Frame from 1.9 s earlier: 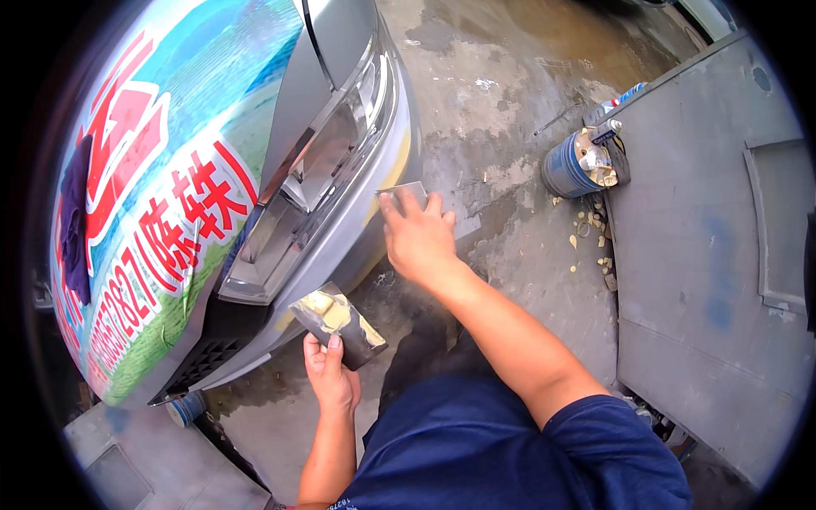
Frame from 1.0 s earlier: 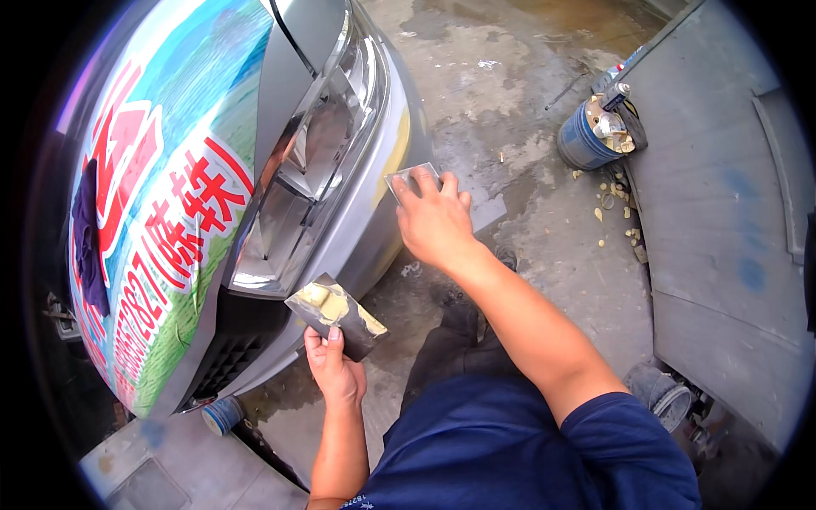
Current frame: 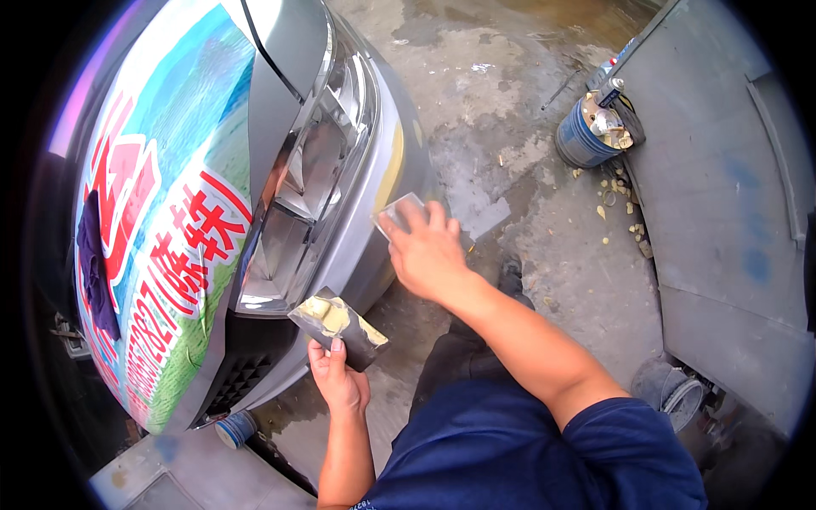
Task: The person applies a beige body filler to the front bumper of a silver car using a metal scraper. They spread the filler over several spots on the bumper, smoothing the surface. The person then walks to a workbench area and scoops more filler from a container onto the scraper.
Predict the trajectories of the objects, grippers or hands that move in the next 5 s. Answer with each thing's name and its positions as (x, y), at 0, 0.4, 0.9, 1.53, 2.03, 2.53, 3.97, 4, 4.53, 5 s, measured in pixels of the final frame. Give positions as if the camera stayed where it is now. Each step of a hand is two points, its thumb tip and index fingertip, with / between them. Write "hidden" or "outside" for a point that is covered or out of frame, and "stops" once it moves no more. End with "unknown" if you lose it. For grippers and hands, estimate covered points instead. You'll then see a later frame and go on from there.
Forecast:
dark metal plate with beige filler: (338, 328) (340, 331) (350, 324) (366, 312) (369, 310) (370, 311) (340, 313) (340, 311) (344, 304) (352, 292)
thin rectangular metal scraper: (403, 218) (412, 188) (423, 128) (417, 152) (413, 173) (415, 171) (421, 167) (421, 165) (414, 166) (419, 147)
left hand: (338, 339)/(326, 324) (340, 344)/(327, 331) (350, 336)/(334, 323) (367, 325)/(351, 313) (370, 321)/(354, 311) (371, 322)/(355, 311) (340, 326)/(325, 309) (340, 325)/(324, 309) (343, 319)/(329, 300) (353, 306)/(333, 286)
right hand: (398, 245)/(387, 215) (408, 216)/(396, 185) (424, 154)/(413, 128) (417, 181)/(403, 154) (420, 194)/(403, 167) (422, 195)/(407, 167) (415, 207)/(413, 181) (417, 196)/(416, 170) (413, 197)/(411, 172) (418, 176)/(415, 150)

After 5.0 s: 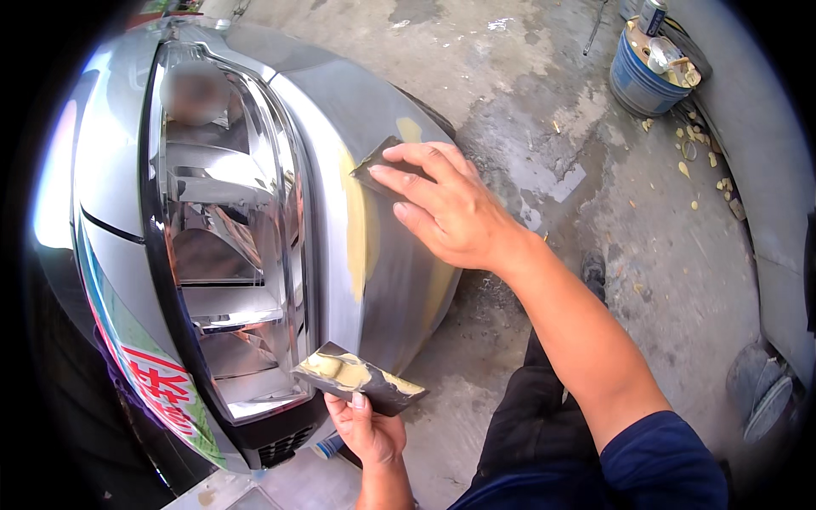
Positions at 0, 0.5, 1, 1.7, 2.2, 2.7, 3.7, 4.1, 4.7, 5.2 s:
dark metal plate with beige filler: (360, 379) (356, 348) (372, 327) (386, 374) (400, 387) (378, 388) (332, 415) (331, 416) (339, 419) (337, 411)
thin rectangular metal scraper: (391, 171) (384, 159) (459, 253) (384, 153) (380, 155) (386, 190) (386, 295) (385, 309) (412, 282) (406, 285)
left hand: (361, 398)/(337, 374) (361, 372)/(334, 348) (388, 357)/(354, 335) (400, 402)/(368, 384) (414, 414)/(381, 396) (386, 411)/(361, 392) (340, 435)/(312, 417) (335, 438)/(308, 421) (345, 440)/(318, 423) (344, 431)/(317, 413)
right hand: (407, 213)/(385, 179) (412, 197)/(382, 167) (491, 294)/(458, 274) (413, 170)/(385, 149) (404, 170)/(381, 151) (406, 214)/(389, 187) (385, 327)/(382, 288) (382, 345)/(378, 307) (420, 314)/(388, 302) (414, 321)/(390, 302)

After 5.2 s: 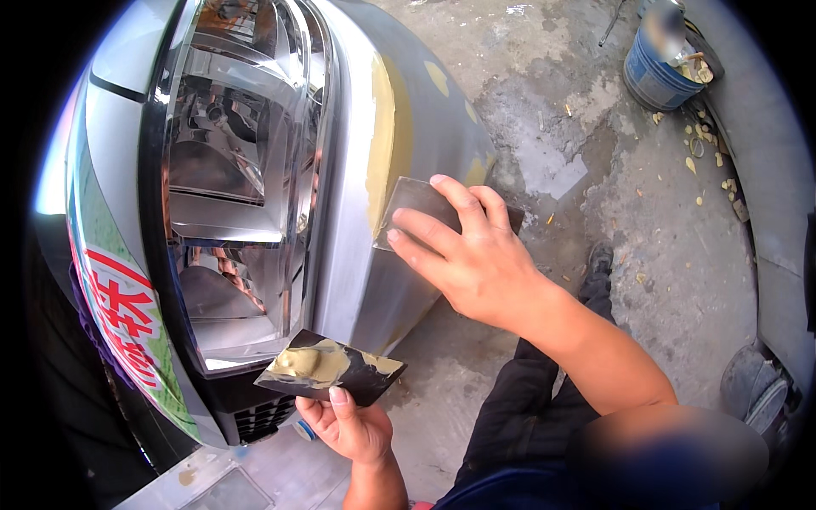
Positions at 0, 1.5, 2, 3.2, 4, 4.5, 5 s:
dark metal plate with beige filler: (330, 370) (330, 372) (331, 368) (332, 367) (342, 336) (341, 329) (340, 323)
thin rectangular metal scraper: (425, 218) (427, 195) (409, 252) (421, 171) (429, 68) (427, 123) (430, 259)
left hand: (337, 395)/(306, 371) (333, 396)/(305, 371) (333, 393)/(304, 367) (334, 392)/(300, 363) (342, 367)/(303, 332) (343, 360)/(307, 330) (334, 352)/(302, 320)
right hand: (431, 261)/(405, 237) (426, 244)/(403, 206) (417, 286)/(388, 265) (432, 219)/(411, 186) (444, 110)/(427, 73) (437, 174)/(411, 139) (461, 323)/(419, 282)

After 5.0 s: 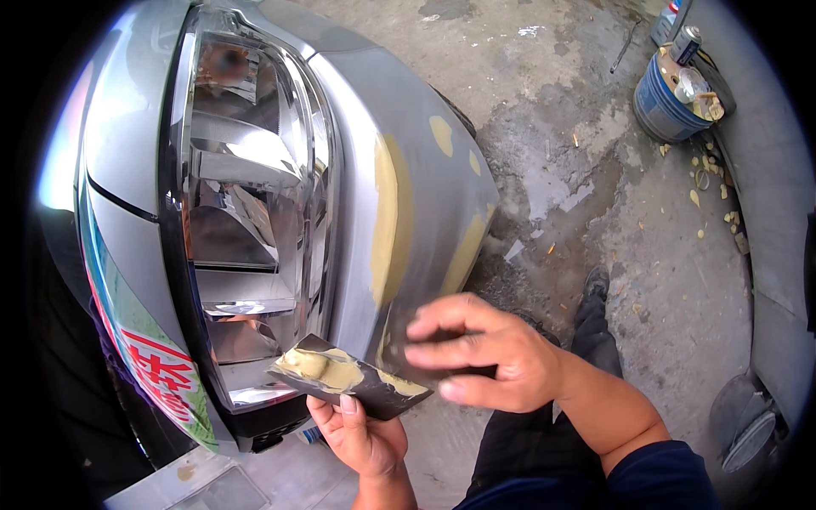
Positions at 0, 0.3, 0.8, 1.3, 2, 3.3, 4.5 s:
thin rectangular metal scraper: (426, 340) (445, 177) (425, 252) (407, 123) (421, 292) (416, 119) (426, 208)
left hand: (345, 400)/(317, 371) (355, 408)/(323, 382) (349, 414)/(321, 390) (359, 411)/(329, 385) (349, 403)/(322, 375) (359, 401)/(327, 371) (357, 401)/(325, 371)
right hand: (448, 391)/(416, 362) (448, 234)/(426, 191) (423, 306)/(403, 264) (428, 160)/(402, 134) (428, 334)/(409, 304) (436, 159)/(414, 134) (446, 247)/(425, 215)

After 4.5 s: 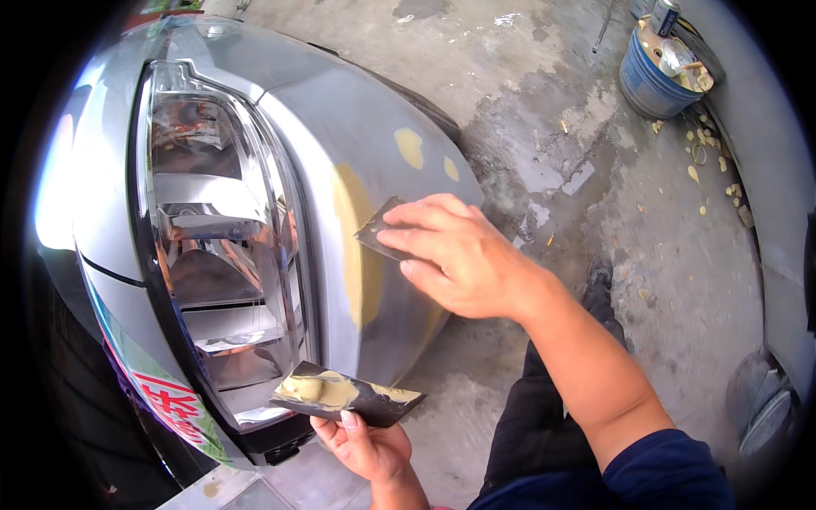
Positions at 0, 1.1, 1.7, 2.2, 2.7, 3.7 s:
thin rectangular metal scraper: (391, 229) (386, 248) (410, 230) (401, 215) (397, 217) (382, 201)
right hand: (415, 266)/(391, 237) (400, 287)/(377, 255) (426, 282)/(407, 254) (410, 262)/(394, 231) (413, 267)/(393, 241) (409, 241)/(378, 215)

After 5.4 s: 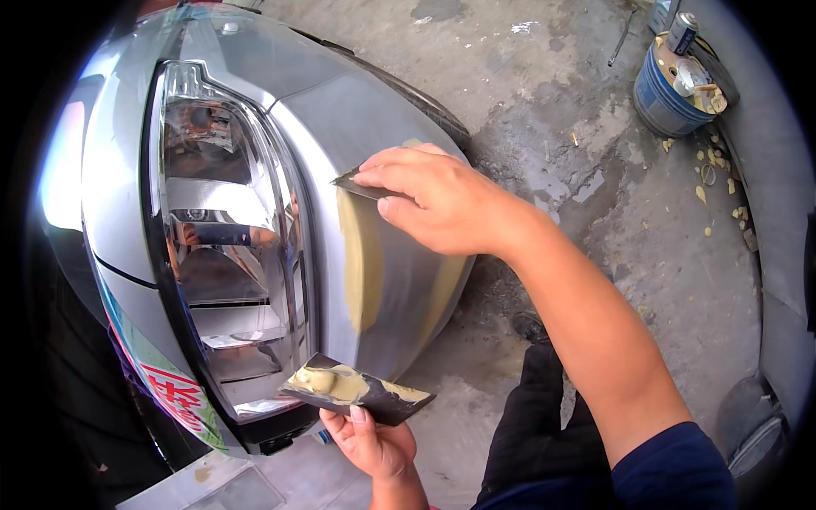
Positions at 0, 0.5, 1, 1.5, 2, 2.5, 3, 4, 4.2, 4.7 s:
dark metal plate with beige filler: (357, 389) (353, 390) (299, 463) (289, 481) (329, 493) (254, 409) (166, 45) (225, 50) (230, 39) (234, 38)
thin rectangular metal scraper: (367, 184) (437, 413) (411, 483) outside outside (609, 253) (531, 204) (376, 194) (387, 204) (383, 193)
left hand: (359, 410)/(329, 386) (352, 416)/(326, 386) (316, 485)/(281, 458) (304, 499)/(275, 472) outside/(306, 481) (261, 444)/(217, 399) (122, 81)/(141, 49) (138, 59)/(180, 28) (139, 48)/(183, 17) (162, 23)/(196, 9)
right hand: (395, 209)/(370, 184) (473, 435)/(440, 414) (437, 509)/(399, 504) outside outside (632, 302)/(601, 259) (549, 222)/(523, 206) (403, 222)/(383, 199) (414, 224)/(390, 203) (410, 211)/(389, 196)

